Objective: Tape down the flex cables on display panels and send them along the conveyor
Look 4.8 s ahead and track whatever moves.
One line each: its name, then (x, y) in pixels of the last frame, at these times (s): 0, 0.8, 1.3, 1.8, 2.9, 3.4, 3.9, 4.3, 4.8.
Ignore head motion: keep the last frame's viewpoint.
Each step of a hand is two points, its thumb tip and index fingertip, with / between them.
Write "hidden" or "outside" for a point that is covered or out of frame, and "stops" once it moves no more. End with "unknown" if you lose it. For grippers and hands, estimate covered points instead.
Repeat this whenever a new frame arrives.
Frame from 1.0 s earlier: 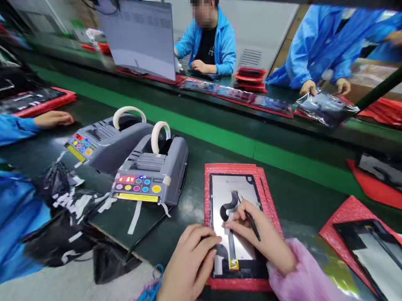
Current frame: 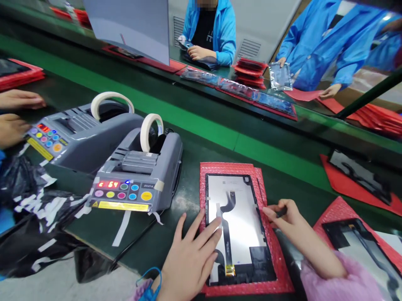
display panel with flex cable: (237, 226) (230, 218) (240, 137) (244, 120) stops
red bubble-wrap sleeve: (240, 229) (228, 216) (239, 138) (241, 123) stops
display panel with flex cable: (359, 176) (359, 176) (359, 176) hidden (328, 227) (277, 269) (312, 270) (319, 266) (252, 246)
red bubble-wrap sleeve: (358, 186) (358, 186) (358, 186) hidden (310, 282) (189, 246) (249, 258) (233, 248) (252, 252)
black tweezers: (280, 212) (263, 198) hidden hidden hidden outside outside outside outside
white tape strip: (219, 214) (211, 212) (230, 134) (231, 120) hidden hidden hidden hidden hidden
left hand: (209, 249)/(222, 234) (213, 245)/(217, 221) (204, 230)/(210, 210) (203, 225)/(212, 208) outside (229, 255)/(221, 249) (262, 255)/(248, 230) (240, 223)/(226, 199) (221, 283)/(228, 249)
right hand: (268, 207)/(282, 208) (242, 200)/(259, 195) (252, 137)/(266, 140) unknown

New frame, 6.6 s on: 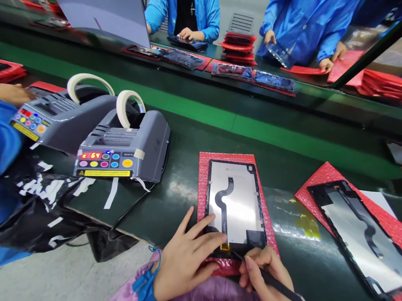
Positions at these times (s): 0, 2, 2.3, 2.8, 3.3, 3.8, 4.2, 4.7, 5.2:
black tweezers: hidden (260, 258) (269, 255) (252, 210) (240, 205) (239, 195) (239, 198) (238, 202) (247, 196)
white tape strip: (111, 193) (115, 196) (230, 248) (223, 206) (213, 199) (212, 192) (210, 205) (212, 200) (215, 203)
left hand: (213, 261)/(231, 239) (116, 211)/(117, 216) (216, 267)/(222, 267) (202, 224)/(213, 213) (207, 223)/(217, 212) (213, 226)/(219, 213) (217, 227)/(223, 210) (211, 213)/(217, 198) (204, 204)/(211, 190)

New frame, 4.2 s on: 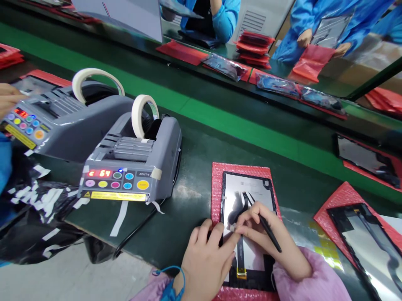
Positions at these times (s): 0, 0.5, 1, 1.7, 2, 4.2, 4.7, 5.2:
display panel with flex cable: (367, 161) (367, 161) (367, 161) (367, 161) (367, 161) (293, 128) (310, 111) (258, 224)
red bubble-wrap sleeve: (369, 169) (369, 169) (369, 169) (369, 169) (369, 169) (304, 137) (306, 132) (279, 216)
black tweezers: (264, 222) (261, 226) (275, 224) (260, 215) (258, 215) (292, 147) (343, 124) (274, 251)
white tape strip: (231, 228) (233, 223) (244, 234) (235, 225) (234, 223) (220, 104) (220, 104) hidden
left hand: (233, 250)/(240, 230) (228, 234)/(234, 217) (221, 223)/(228, 207) (220, 235)/(229, 223) (227, 240)/(233, 225) unknown
right hand: (236, 223)/(257, 227) (235, 220)/(251, 230) (246, 229)/(267, 227) (236, 218)/(253, 217) (234, 218)/(249, 217) (289, 147)/(293, 141) (327, 123)/(345, 122) (258, 272)/(257, 279)

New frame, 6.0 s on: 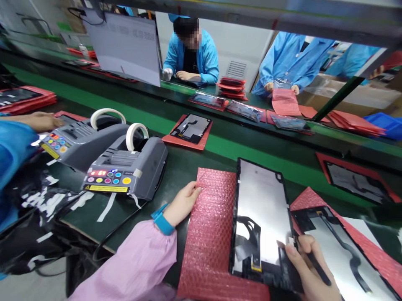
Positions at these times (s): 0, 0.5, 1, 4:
display panel with flex cable: (264, 224) (221, 237) stops
red bubble-wrap sleeve: (212, 237) (229, 238) stops
black tweezers: (312, 259) (278, 271) (326, 285) hidden
left hand: (208, 184)/(208, 183) (177, 215)/(183, 207) (204, 289)/(219, 286) (198, 266)/(215, 253)
right hand: (284, 244)/(299, 254) (262, 261)/(264, 262) (299, 262)/(303, 266) unknown

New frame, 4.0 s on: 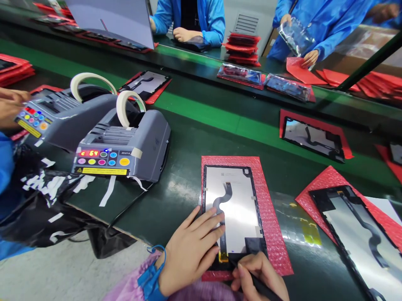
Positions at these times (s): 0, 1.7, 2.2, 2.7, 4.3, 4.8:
display panel with flex cable: (232, 214) (232, 214) (232, 214) (232, 214) (230, 216) (245, 156)
red bubble-wrap sleeve: (242, 215) (242, 215) (242, 215) (242, 215) (237, 211) (251, 162)
black tweezers: hidden hidden (297, 249) (234, 209) (263, 191) (242, 147)
white tape strip: (108, 191) (222, 276) (257, 233) (216, 212) (215, 206) hidden
left hand: (210, 244)/(227, 232) (212, 300)/(219, 286) (226, 264)/(228, 240) (226, 258)/(227, 240) (219, 252)/(217, 224) (215, 220)/(216, 214)

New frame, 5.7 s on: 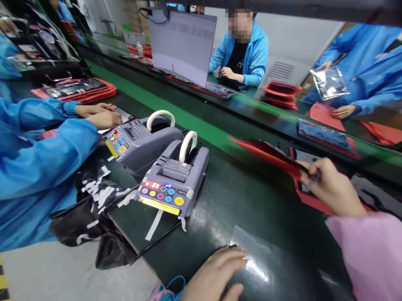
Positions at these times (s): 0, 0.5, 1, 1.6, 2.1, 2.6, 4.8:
display panel with flex cable: (273, 153) outside outside outside outside (264, 260) (268, 266)
red bubble-wrap sleeve: (267, 156) (280, 253) (259, 247) outside (296, 297) stops
black tweezers: (312, 176) (360, 291) (338, 269) (327, 245) (317, 222) outside outside
left hand: (242, 288)/(247, 264) (242, 265)/(248, 245) (237, 285)/(229, 244) (255, 287)/(245, 248) (218, 268)/(215, 245) (225, 250)/(219, 233) outside
right hand: (303, 175)/(311, 178) (312, 267)/(335, 277) (313, 252)/(329, 260) unknown

